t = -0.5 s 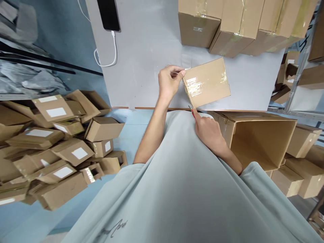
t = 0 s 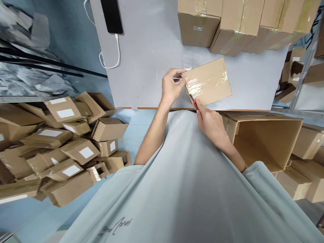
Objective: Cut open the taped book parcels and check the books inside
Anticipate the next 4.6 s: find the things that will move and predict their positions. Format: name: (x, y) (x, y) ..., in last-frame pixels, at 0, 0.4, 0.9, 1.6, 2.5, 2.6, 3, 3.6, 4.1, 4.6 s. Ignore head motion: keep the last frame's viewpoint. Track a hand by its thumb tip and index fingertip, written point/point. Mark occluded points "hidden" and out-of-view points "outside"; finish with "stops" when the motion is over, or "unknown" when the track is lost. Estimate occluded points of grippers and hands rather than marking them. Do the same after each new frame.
red and black utility knife: (197, 109) (196, 106) (193, 106) (192, 106) (216, 86) (216, 83) (212, 77) (208, 81) (203, 76) (201, 65)
left hand: (190, 77)/(186, 72) (190, 77)/(187, 72) (190, 77)/(188, 74) (192, 78)/(190, 75) (188, 76)/(185, 75) (189, 92)/(187, 93) (194, 98)/(191, 99) (195, 102)/(192, 95) (195, 105)/(191, 95) (193, 105)/(192, 103)
right hand: (201, 113)/(197, 98) (200, 113)/(196, 96) (197, 114)/(195, 98) (194, 113)/(194, 99) (218, 87)/(206, 89) (218, 82)/(208, 87) (212, 77)/(204, 85) (204, 82)/(202, 91) (197, 87)/(199, 91) (191, 87)/(199, 89)

